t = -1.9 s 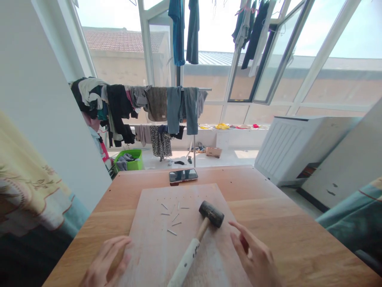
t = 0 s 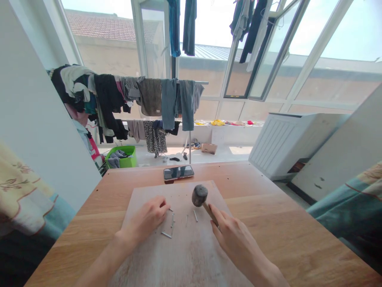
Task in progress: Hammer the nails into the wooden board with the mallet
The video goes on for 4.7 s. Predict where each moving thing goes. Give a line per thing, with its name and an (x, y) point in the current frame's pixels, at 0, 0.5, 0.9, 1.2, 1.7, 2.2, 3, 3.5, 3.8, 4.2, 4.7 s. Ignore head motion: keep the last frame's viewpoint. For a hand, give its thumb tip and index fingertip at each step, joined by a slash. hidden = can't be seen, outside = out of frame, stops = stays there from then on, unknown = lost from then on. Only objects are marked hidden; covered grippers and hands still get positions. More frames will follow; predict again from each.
black rubber mallet with white grip: (214, 219) (215, 227) (220, 228) (227, 230) (236, 227) (237, 227) (231, 208) (232, 215) (229, 221) stops
silver nail: hidden hidden hidden (190, 190) (202, 189) (203, 191) stops
silver nail: (195, 215) (195, 215) (195, 215) (195, 215) (195, 215) (195, 215) (195, 215) (195, 215) (195, 215) (195, 202) (194, 190)
left hand: (161, 212)/(167, 215) (151, 226)/(158, 230) (175, 217)/(181, 220) (192, 188)/(193, 189) (202, 191)/(206, 191) (203, 193)/(206, 193) (203, 193)/(206, 186) (203, 194)/(206, 185) (202, 196)/(201, 188) (195, 219)/(200, 222) (195, 192)/(197, 187)
right hand: (214, 222)/(206, 206) (216, 232)/(208, 214) (220, 233)/(214, 218) (224, 240)/(221, 218) (229, 227)/(227, 215) (228, 227)/(225, 216) (221, 201)/(217, 196) (221, 209)/(217, 204) (220, 214)/(217, 213) stops

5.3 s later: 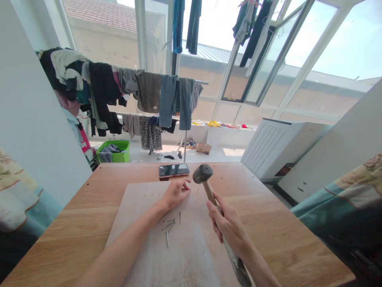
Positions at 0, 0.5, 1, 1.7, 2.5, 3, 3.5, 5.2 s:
black rubber mallet with white grip: (216, 209) (219, 218) (219, 225) (213, 221) (204, 214) (215, 234) (214, 233) hidden
silver nail: (180, 218) (180, 218) (181, 205) (181, 190) stops
silver nail: (169, 221) (169, 221) (169, 221) (169, 221) (169, 221) (169, 221) (173, 200) (174, 190)
left hand: (189, 191)/(193, 185) (189, 192)/(193, 184) (182, 217)/(189, 214) (183, 190)/(184, 190) (181, 192)/(185, 186) (177, 204)/(183, 193) (167, 208)/(174, 207) (175, 191)/(175, 191)
right hand: (207, 202)/(204, 197) (210, 216)/(208, 209) (212, 222)/(209, 217) unknown

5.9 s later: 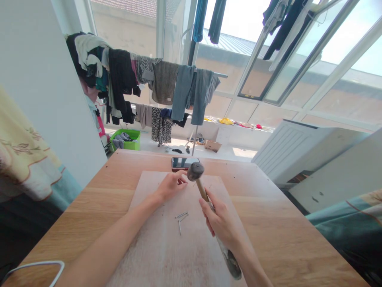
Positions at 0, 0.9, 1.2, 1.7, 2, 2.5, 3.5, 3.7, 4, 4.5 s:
black rubber mallet with white grip: (209, 207) (215, 227) (216, 227) (216, 228) (216, 228) (216, 224) (200, 205) (197, 212) (205, 218) (211, 228)
silver nail: (180, 214) (183, 213) (178, 190) (177, 182) stops
silver nail: (183, 216) (183, 216) (183, 216) (183, 216) (183, 216) (183, 216) (183, 216) (183, 216) (183, 216) (178, 201)
left hand: (185, 185)/(190, 177) (178, 219)/(179, 216) (175, 196)/(176, 195) (173, 184)/(176, 188) (176, 183)/(179, 187) (178, 184)/(182, 177) (180, 184)/(180, 181) (177, 184)/(179, 182) (180, 185)/(181, 177) (184, 216)/(190, 217)
right hand: (200, 198)/(197, 191) (210, 226)/(206, 218) (210, 226)/(206, 217) (211, 226)/(207, 217) (210, 226)/(206, 217) (208, 221)/(205, 213) (190, 197)/(188, 188) (186, 203)/(184, 196) (198, 215)/(196, 205) (205, 228)/(202, 218)

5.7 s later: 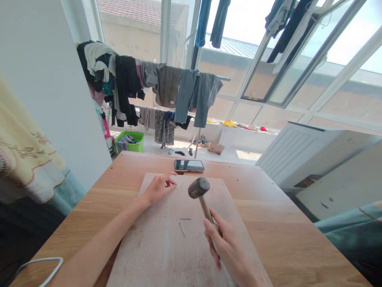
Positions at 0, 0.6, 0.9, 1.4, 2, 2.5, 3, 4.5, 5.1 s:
black rubber mallet with white grip: (211, 223) (199, 212) (211, 228) (210, 227) (210, 228) (201, 215) (192, 210) (208, 230) (188, 208)
silver nail: (186, 218) (186, 218) (179, 205) (171, 186) stops
silver nail: (183, 230) (183, 230) (183, 230) (183, 230) (183, 230) (183, 230) (183, 230) (160, 182) (162, 186)
left hand: (175, 185)/(178, 177) (174, 185)/(177, 178) (182, 212)/(188, 214) (173, 190)/(177, 190) (168, 185)/(170, 185) (168, 185)/(171, 181) (168, 185)/(171, 176) (158, 182)/(163, 180) (163, 185)/(164, 179)
right hand: (203, 219)/(199, 212) (192, 208)/(189, 200) (205, 228)/(202, 220) (206, 228)/(203, 219) (205, 227)/(202, 220) (194, 209)/(190, 204) (183, 204)/(180, 196) (204, 231)/(198, 221) (179, 203)/(174, 196)

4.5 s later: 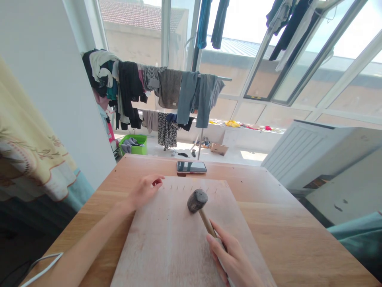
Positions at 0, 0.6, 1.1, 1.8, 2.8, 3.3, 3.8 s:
black rubber mallet with white grip: (211, 233) (190, 211) (190, 211) (203, 240) stops
pale wooden board: (190, 230) (190, 230) (190, 230) (190, 230) (274, 234) (229, 228) (202, 227)
left hand: (160, 184)/(165, 182) (165, 187)/(166, 181) (165, 187)/(166, 181) (136, 229)/(141, 213) (240, 254)/(243, 238) (180, 235)/(189, 232) (151, 238)/(158, 230)
right hand: (206, 234)/(201, 224) (180, 205)/(176, 198) (182, 206)/(179, 200) (223, 257)/(222, 238) (352, 267)/(339, 258) (303, 271)/(296, 253) (275, 270)/(270, 249)

